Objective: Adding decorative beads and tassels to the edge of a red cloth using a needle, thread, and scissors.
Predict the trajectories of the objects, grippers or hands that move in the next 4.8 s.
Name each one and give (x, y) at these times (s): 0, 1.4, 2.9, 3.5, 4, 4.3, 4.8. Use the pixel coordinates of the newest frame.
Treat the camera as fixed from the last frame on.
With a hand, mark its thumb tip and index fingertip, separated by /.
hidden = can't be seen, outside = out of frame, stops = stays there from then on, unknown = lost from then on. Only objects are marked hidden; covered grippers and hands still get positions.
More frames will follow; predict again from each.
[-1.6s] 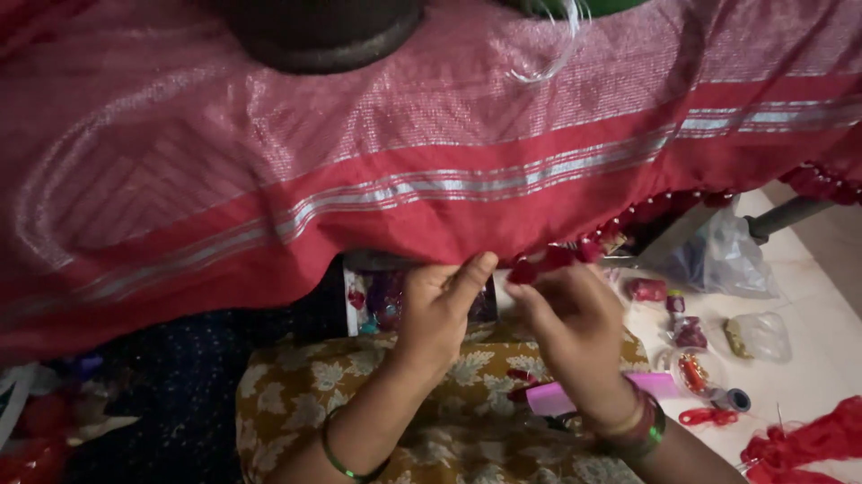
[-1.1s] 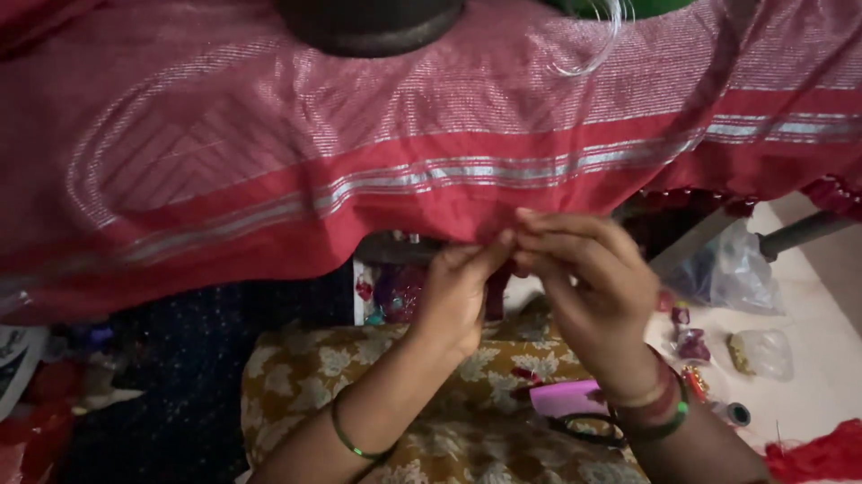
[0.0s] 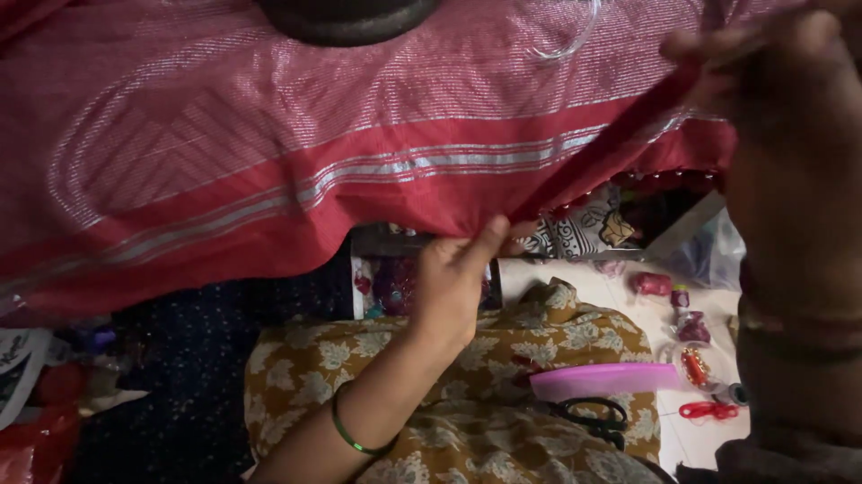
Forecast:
red cloth with silver stripes: (438, 121) (451, 110) (438, 104) (428, 104) (433, 110) (437, 106) (433, 103)
dark red tassel thread bundle with needle: (606, 141) (530, 242) (517, 248) (515, 243) (513, 239) hidden hidden
left hand: (498, 230)/(517, 236) (514, 237)/(522, 240) (505, 232)/(516, 231) (504, 227)/(511, 230) (501, 245)/(494, 242) (489, 239)/(495, 222) (484, 231)/(481, 225)

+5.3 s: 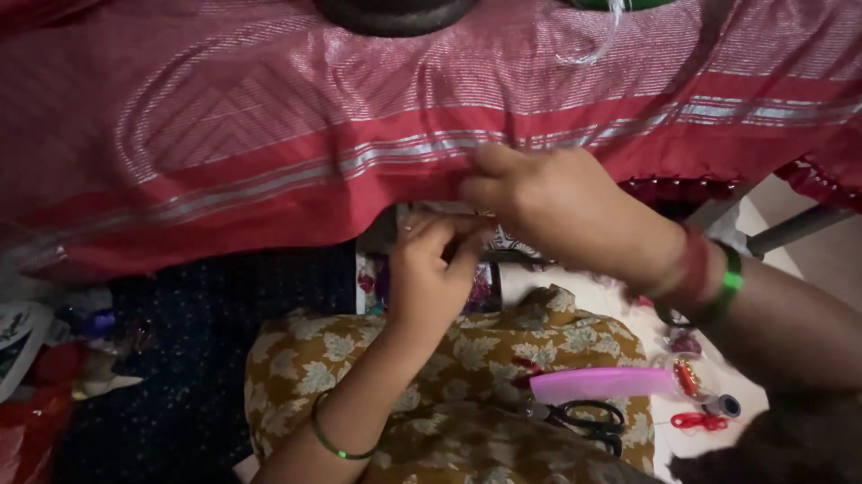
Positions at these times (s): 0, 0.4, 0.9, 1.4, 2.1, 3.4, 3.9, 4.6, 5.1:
red cloth with silver stripes: (458, 108) (435, 107) (439, 106) (455, 119) (453, 112) (438, 113) (434, 117) stops
dark red tassel thread bundle with needle: hidden hidden hidden hidden (507, 247) hidden hidden hidden (493, 267)
thin silver thread piece: hidden hidden hidden hidden hidden hidden hidden (511, 247) (489, 234)
left hand: (484, 238)/(481, 230) (485, 234)/(480, 229) (491, 239)/(487, 238) (492, 251)/(489, 242) (512, 247)/(495, 240) (506, 255)/(502, 251) (496, 256)/(493, 247) (506, 262)/(506, 244) (480, 228)/(474, 230)
right hand: (497, 216)/(480, 205) (488, 208)/(477, 184) (508, 222)/(508, 201) (509, 229)/(491, 214) (528, 237)/(520, 241) (533, 245)/(523, 224) (525, 257)/(520, 235) (522, 256)/(520, 254) (540, 253)/(513, 238)

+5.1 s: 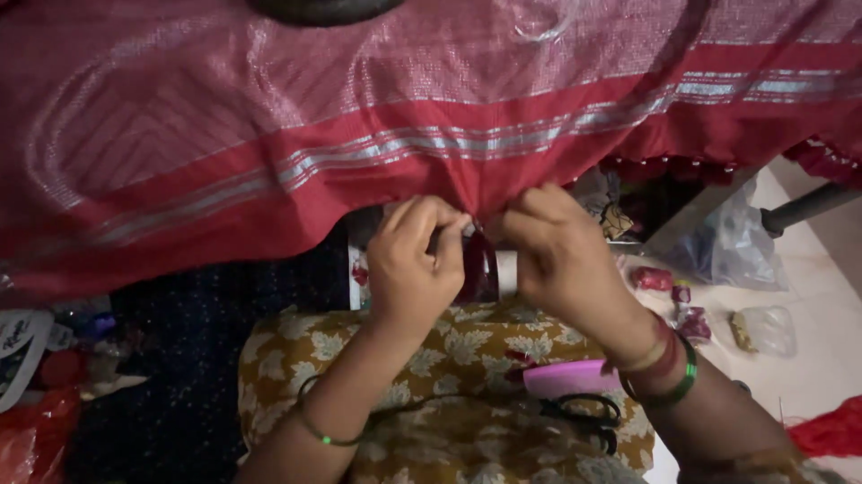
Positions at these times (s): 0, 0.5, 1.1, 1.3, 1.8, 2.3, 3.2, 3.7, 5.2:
red cloth with silver stripes: (397, 105) (398, 106) (408, 107) (411, 106) (402, 96) (405, 112) (395, 99) (362, 96) (392, 89)
black-handled scissors: (572, 419) (572, 419) (572, 419) (572, 419) (572, 419) (572, 419) (627, 460) (598, 345) (592, 240)
dark red tassel thread bundle with needle: (478, 262) (485, 258) (494, 253) (497, 252) (495, 260) (495, 283) (466, 217) hidden (467, 240)
thin silver thread piece: (470, 229) (497, 231) (494, 240) (493, 243) (511, 249) (509, 248) (469, 226) (441, 225) hidden
left hand: (460, 223)/(453, 226) (486, 241)/(491, 229) (479, 243)/(467, 233) (489, 252)/(482, 249) (504, 259)/(500, 250) (475, 233)/(471, 237) (464, 232)/(460, 231) (432, 232)/(426, 233) (469, 231)/(482, 233)
right hand: (526, 246)/(495, 232) (530, 253)/(520, 237) (500, 244)/(486, 218) (519, 259)/(517, 236) (523, 265)/(526, 249) (542, 240)/(552, 239) outside/(626, 467) (638, 413)/(633, 393) (634, 284)/(627, 222)

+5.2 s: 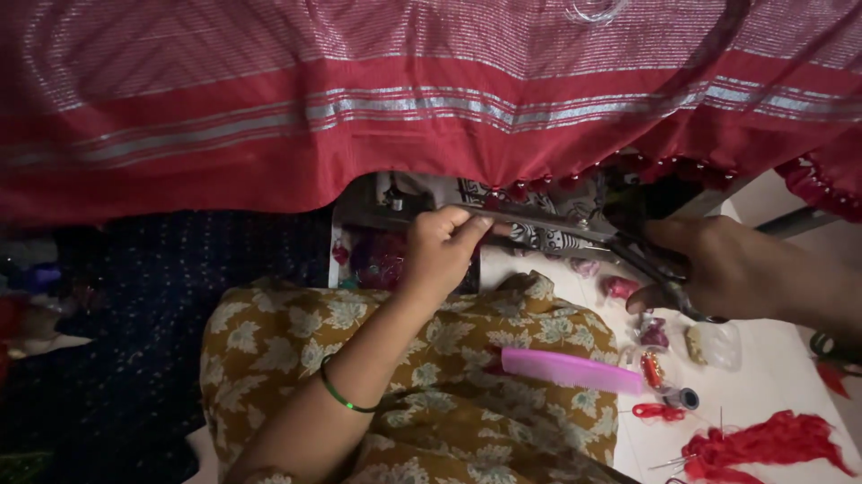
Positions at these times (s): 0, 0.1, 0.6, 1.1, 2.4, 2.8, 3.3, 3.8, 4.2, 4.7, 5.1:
red cloth with silver stripes: (418, 65) (422, 65) (427, 78) (427, 78) (446, 86) (456, 97) (459, 89) (443, 72) (451, 64) (465, 77) (456, 81)
black-handled scissors: (609, 242) (610, 242) (572, 383) hidden hidden (550, 407) stops
dark red tassel thread bundle with needle: (488, 229) (491, 230) (396, 342) (370, 357) (508, 275) (501, 267) (505, 269) (509, 258) (506, 247) (503, 233) (500, 207)
left hand: (489, 220)/(501, 223) (491, 218)/(503, 223) (393, 337)/(404, 339) (345, 341)/(362, 342) (493, 222)/(497, 226) (503, 232)/(507, 235) (505, 230)/(505, 238) (521, 207)/(528, 230) (529, 203)/(539, 206) (507, 194)/(527, 210) (487, 181)/(505, 188)
right hand: (645, 289)/(642, 228) (630, 297)/(640, 242) (605, 422)/(586, 390) (404, 351)/(388, 343) (516, 247)/(506, 246) (527, 246)/(517, 240) (526, 246)/(516, 238) (531, 227)/(534, 212) (545, 199)/(555, 186) (576, 163)/(584, 158) (639, 65)/(663, 75)

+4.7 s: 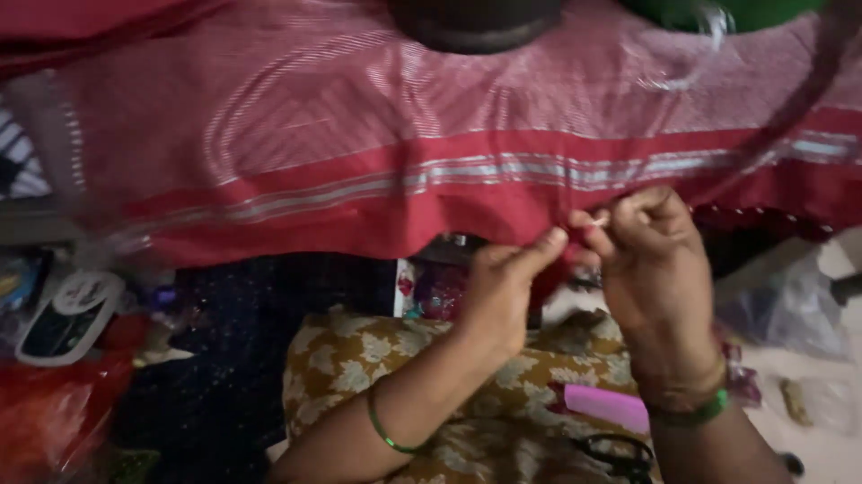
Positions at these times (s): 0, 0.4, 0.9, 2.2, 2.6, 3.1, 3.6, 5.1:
red cloth with silver stripes: (519, 132) (511, 134) (496, 130) (493, 192) (467, 161) (492, 124) (498, 132) (526, 154)
pink plastic comb: (620, 409) (620, 409) (620, 409) (621, 412) (630, 387) (670, 285) (555, 415) (527, 417)
dark red tassel thread bundle with needle: (554, 273) (549, 249) (574, 290) (519, 281) (517, 279) (529, 264) (535, 275) (548, 318)
left hand: (557, 237)/(577, 252) (538, 225)/(556, 231) (526, 257)/(535, 251) (542, 247)/(539, 256) (537, 244)/(542, 245) (534, 239)/(541, 240) (538, 248)/(543, 254) (530, 278)/(543, 266)
right hand: (623, 210)/(631, 205) (677, 127)/(700, 135) (712, 297)/(704, 309) (634, 419)/(617, 385) (641, 391)/(629, 380) (606, 296)/(597, 282) (557, 438)/(533, 415) (552, 396)/(539, 414)

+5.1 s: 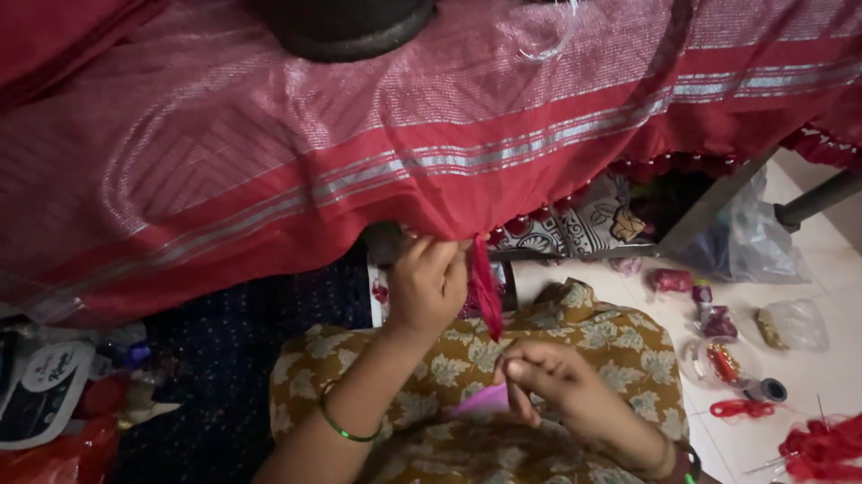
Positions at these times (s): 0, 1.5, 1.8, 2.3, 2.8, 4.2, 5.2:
red cloth with silver stripes: (438, 124) (426, 105) (422, 100) (394, 106) (408, 101) (384, 104) (418, 97)
dark red tassel thread bundle with needle: (485, 286) (472, 252) (468, 247) (461, 238) hidden hidden hidden
left hand: (460, 250)/(470, 236) (483, 224)/(479, 220) (478, 218)/(480, 216) (445, 212)/(461, 213) (469, 225)/(485, 219) (438, 221)/(439, 206) (458, 228)/(449, 220)
right hand: (511, 360)/(503, 381) (581, 6)/(594, 11) (542, 146)/(544, 153) (776, 244)/(756, 246) (487, 299)/(457, 240) (424, 210)/(407, 205) (492, 236)/(457, 230)

